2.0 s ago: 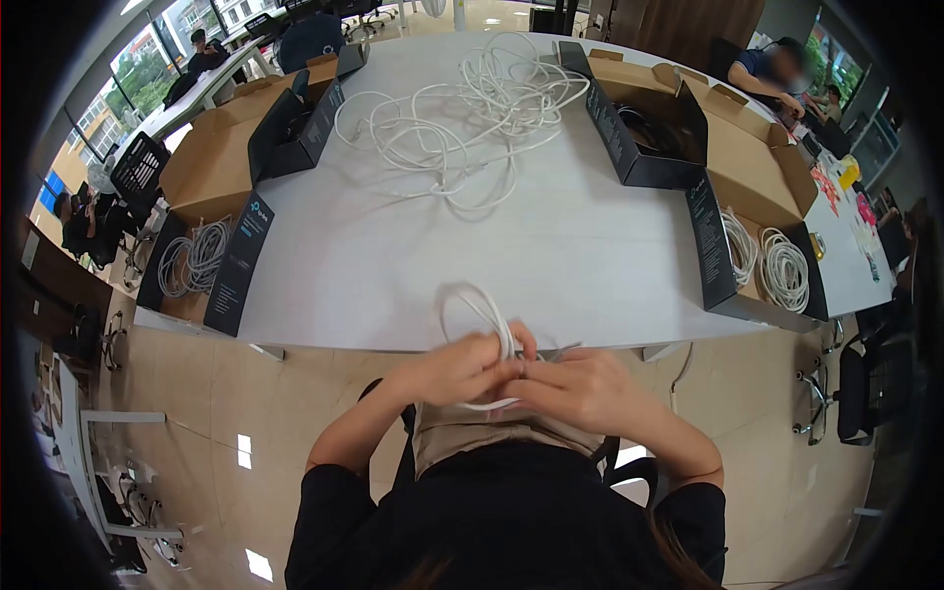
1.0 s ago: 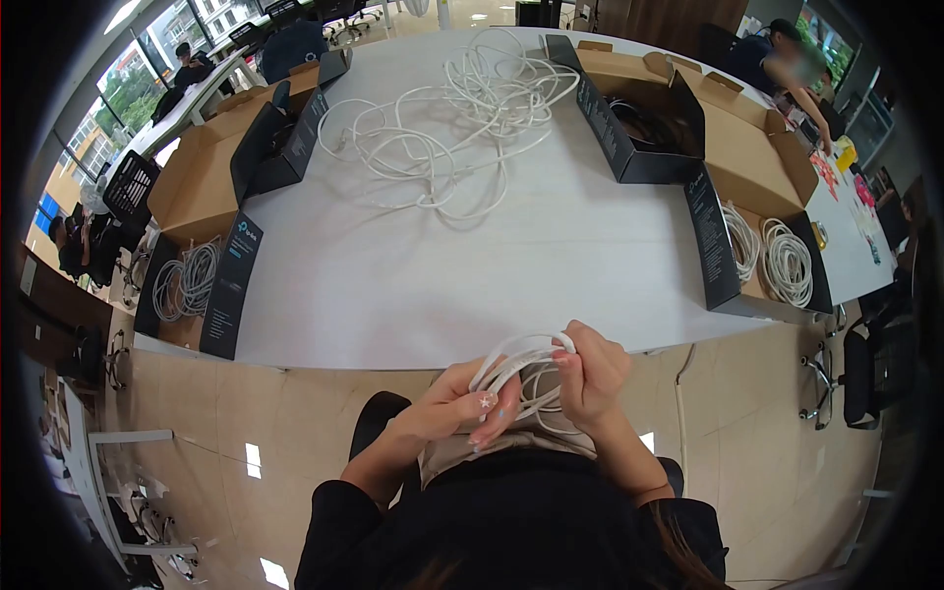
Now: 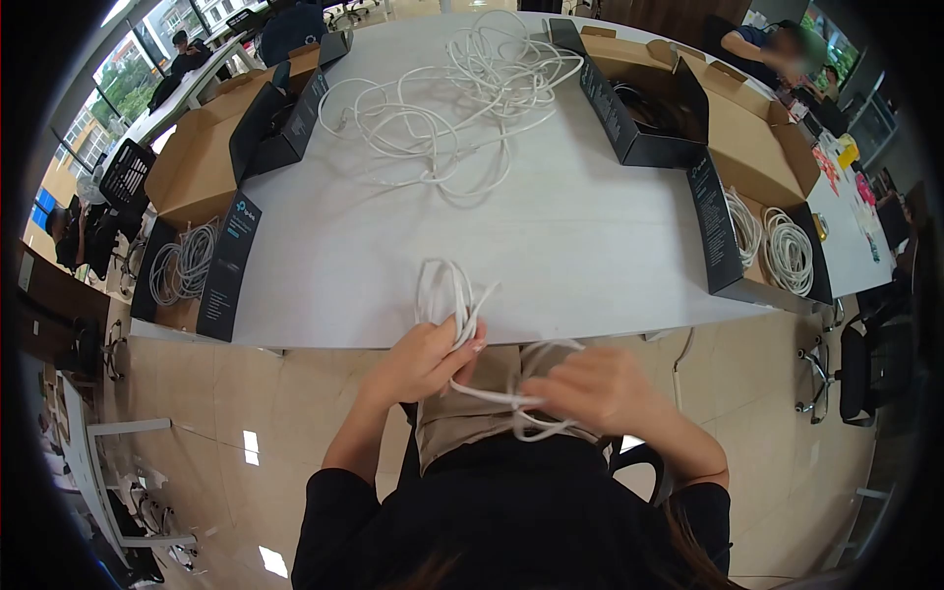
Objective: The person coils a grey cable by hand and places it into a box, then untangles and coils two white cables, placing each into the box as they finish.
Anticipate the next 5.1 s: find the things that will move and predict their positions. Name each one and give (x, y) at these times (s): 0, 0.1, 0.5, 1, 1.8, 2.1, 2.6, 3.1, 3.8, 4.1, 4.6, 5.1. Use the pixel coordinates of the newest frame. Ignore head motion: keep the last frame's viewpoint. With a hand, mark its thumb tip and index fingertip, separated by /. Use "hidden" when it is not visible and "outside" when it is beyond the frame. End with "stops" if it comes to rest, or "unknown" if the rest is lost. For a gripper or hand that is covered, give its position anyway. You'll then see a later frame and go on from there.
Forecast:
white cable: (463, 327) (478, 340) (524, 366) (376, 262) (523, 358) (478, 328) (301, 259) (280, 272) (277, 272) (446, 307) (409, 267) (509, 301)
left hand: (478, 343)/(477, 346) (484, 363)/(483, 367) (461, 385)/(474, 410) (273, 260)/(295, 272) (493, 392)/(507, 397) (292, 353)/(362, 385) (230, 291)/(251, 256) (203, 281)/(214, 280) (294, 263)/(302, 249) (451, 346)/(463, 347) (392, 351)/(402, 304) (546, 385)/(527, 354)
right hand: (534, 407)/(529, 383) (548, 394)/(550, 371) (542, 340)/(533, 310) (455, 454)/(429, 406) (633, 327)/(641, 308) (515, 377)/(511, 301) (538, 466)/(509, 439) (647, 405)/(619, 387) (672, 359)/(662, 356) (795, 296)/(758, 290) (563, 310)/(560, 275) (638, 343)/(575, 351)

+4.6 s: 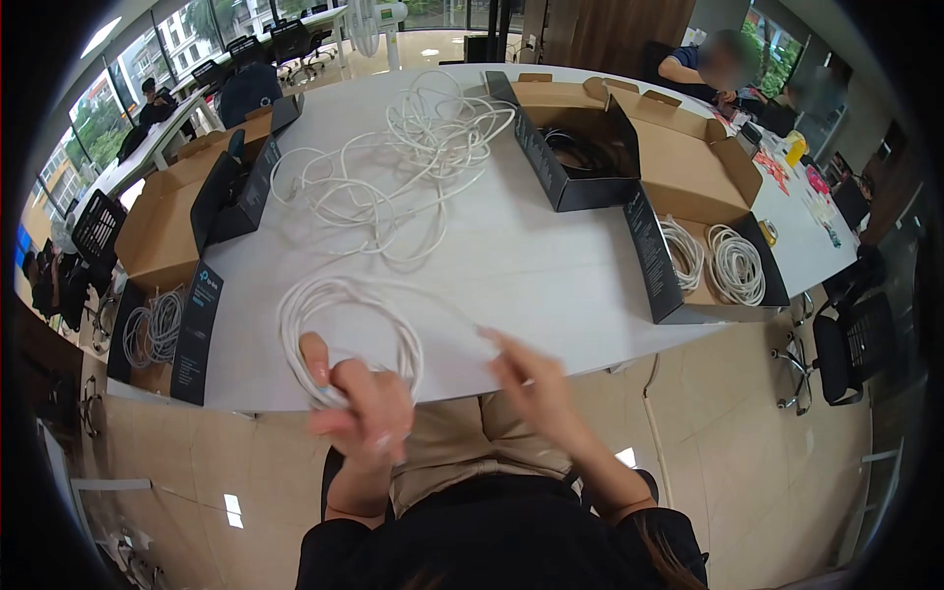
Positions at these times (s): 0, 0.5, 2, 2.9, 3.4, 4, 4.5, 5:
white cable: (351, 336) (447, 361) (521, 375) (719, 242) (697, 256) stops
white cable with small loops: (435, 127) (435, 127) (435, 127) (435, 127) (435, 127) (435, 127) (435, 127) (447, 149)
left hand: (328, 414)/(335, 374) (482, 434)/(467, 406) (507, 364)/(514, 400) (533, 334)/(545, 313) (492, 343)/(500, 328) (245, 403)/(228, 408) (332, 293)/(328, 252) (316, 297)/(317, 270)
right hand: (495, 364)/(489, 332) (562, 388)/(504, 401) (554, 321)/(567, 332) (764, 214)/(743, 240) (693, 253)/(700, 232) (629, 207)/(624, 188) (448, 245)/(438, 226) (675, 189)/(661, 186)

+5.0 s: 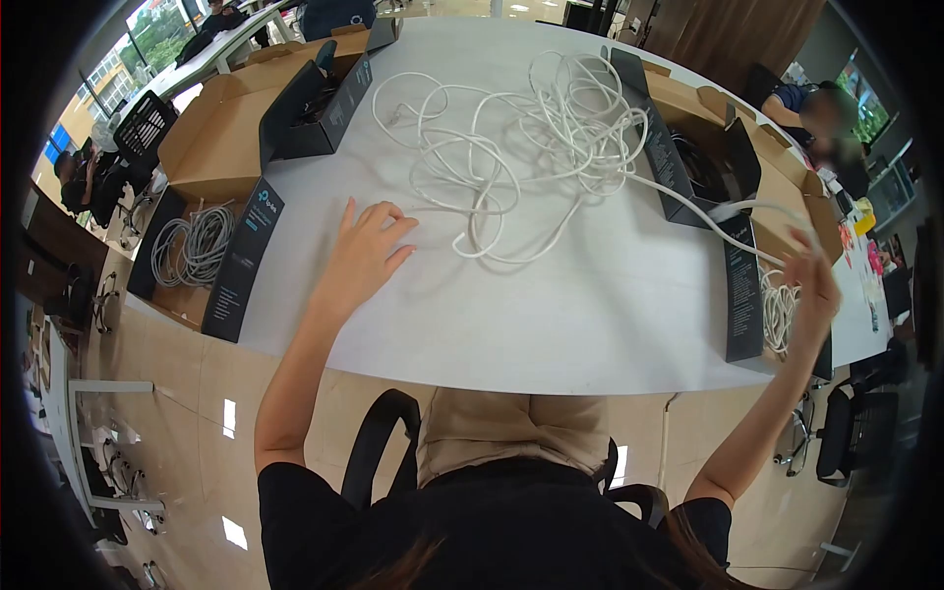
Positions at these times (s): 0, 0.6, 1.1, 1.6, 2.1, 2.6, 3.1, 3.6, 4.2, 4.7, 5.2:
long white cable: (509, 159) (532, 206) (483, 179) (465, 205) (470, 188) (467, 149) (341, 108) (308, 114) (345, 134) (361, 159) (348, 180)
white cable with small loops: (578, 121) (604, 172) (564, 155) (544, 160) (554, 163) (540, 119) (532, 151) (491, 124) stops
left hand: (408, 250)/(416, 221) (447, 198)/(424, 149) (175, 138)/(205, 99) (308, 252)/(314, 247) (514, 235)/(514, 204) (484, 91)/(479, 87) (245, 69)/(257, 66) (181, 131)/(188, 128) (287, 69)/(300, 77) (344, 162)/(334, 106) (479, 331)/(498, 295)
right hand: (805, 259)/(791, 248) (808, 322)/(806, 299) (667, 274)/(661, 244) (710, 244)/(706, 221) (685, 289)/(677, 267) (590, 177)/(597, 138) (714, 134)/(700, 130) (805, 180)/(799, 166) (680, 170)/(672, 154) (560, 142)/(550, 139) (502, 120)/(497, 90)

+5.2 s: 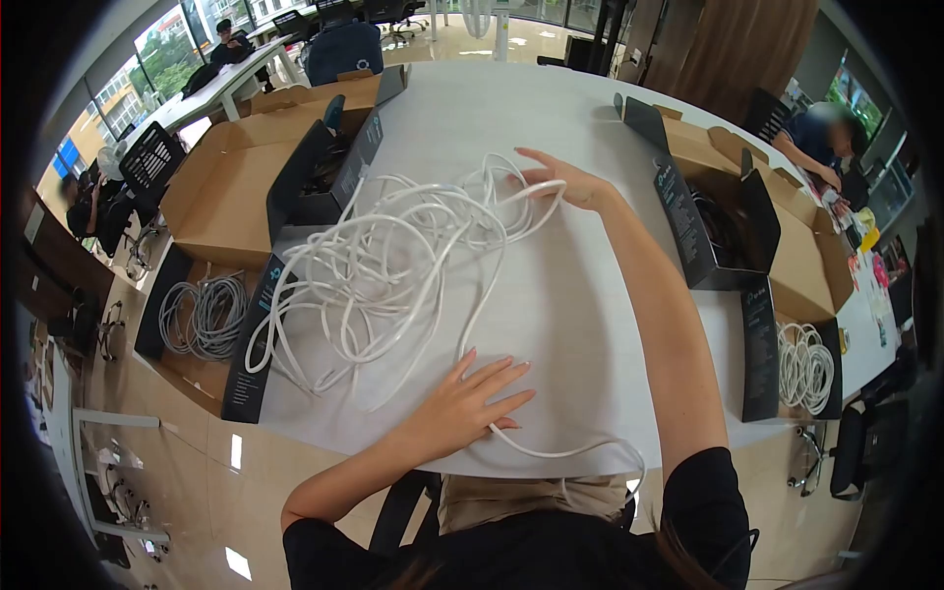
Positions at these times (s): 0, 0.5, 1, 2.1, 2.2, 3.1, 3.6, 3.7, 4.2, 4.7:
long white cable: (369, 273) (392, 229) (385, 191) (444, 266) stops
white cable with small loops: (512, 199) (638, 121) (863, 254) (834, 343) (825, 346) (680, 280) (627, 263) (613, 268) (670, 280) (770, 333)
left hand: (512, 428)/(530, 394) (414, 240)/(419, 223) (380, 195)/(383, 187) (487, 335)/(502, 309) (513, 358)/(520, 341) (569, 295)/(572, 297) (509, 291)/(512, 293) (512, 279)/(517, 282) (553, 299)/(575, 242) (650, 307)/(628, 350)
right hand: (527, 195)/(518, 157) (698, 80)/(678, 80) (916, 265)/(907, 248) (875, 328)/(874, 275) (865, 326)/(866, 271) (645, 323)/(650, 276) (619, 298)/(614, 288) (609, 311)/(602, 302) (688, 284)/(680, 281) (801, 292)/(776, 283)

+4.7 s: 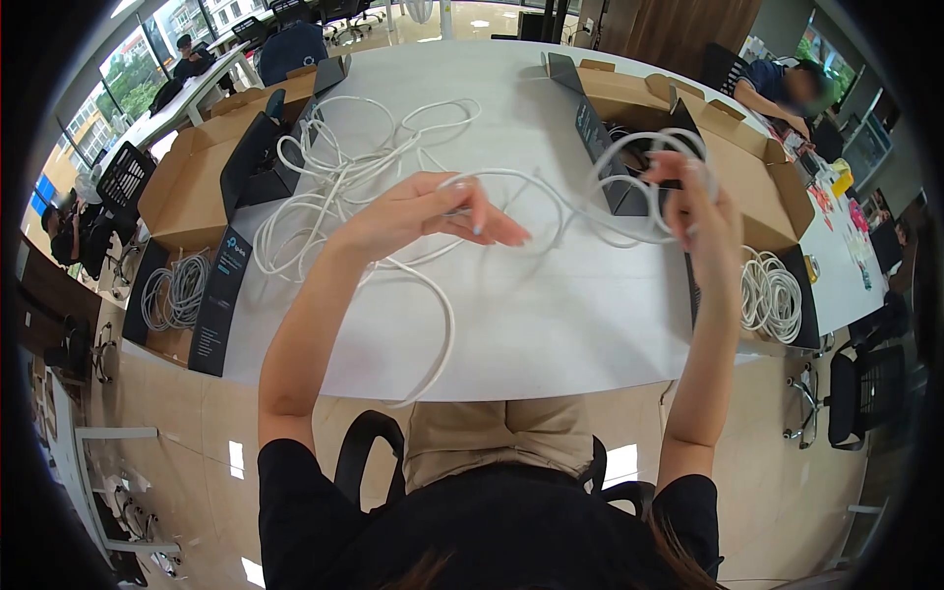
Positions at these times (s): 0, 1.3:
white cable with small loops: (627, 192) (672, 274)
left hand: (468, 179)/(468, 227) (481, 255)/(508, 248)
right hand: (687, 165)/(658, 164) (739, 267)/(703, 280)

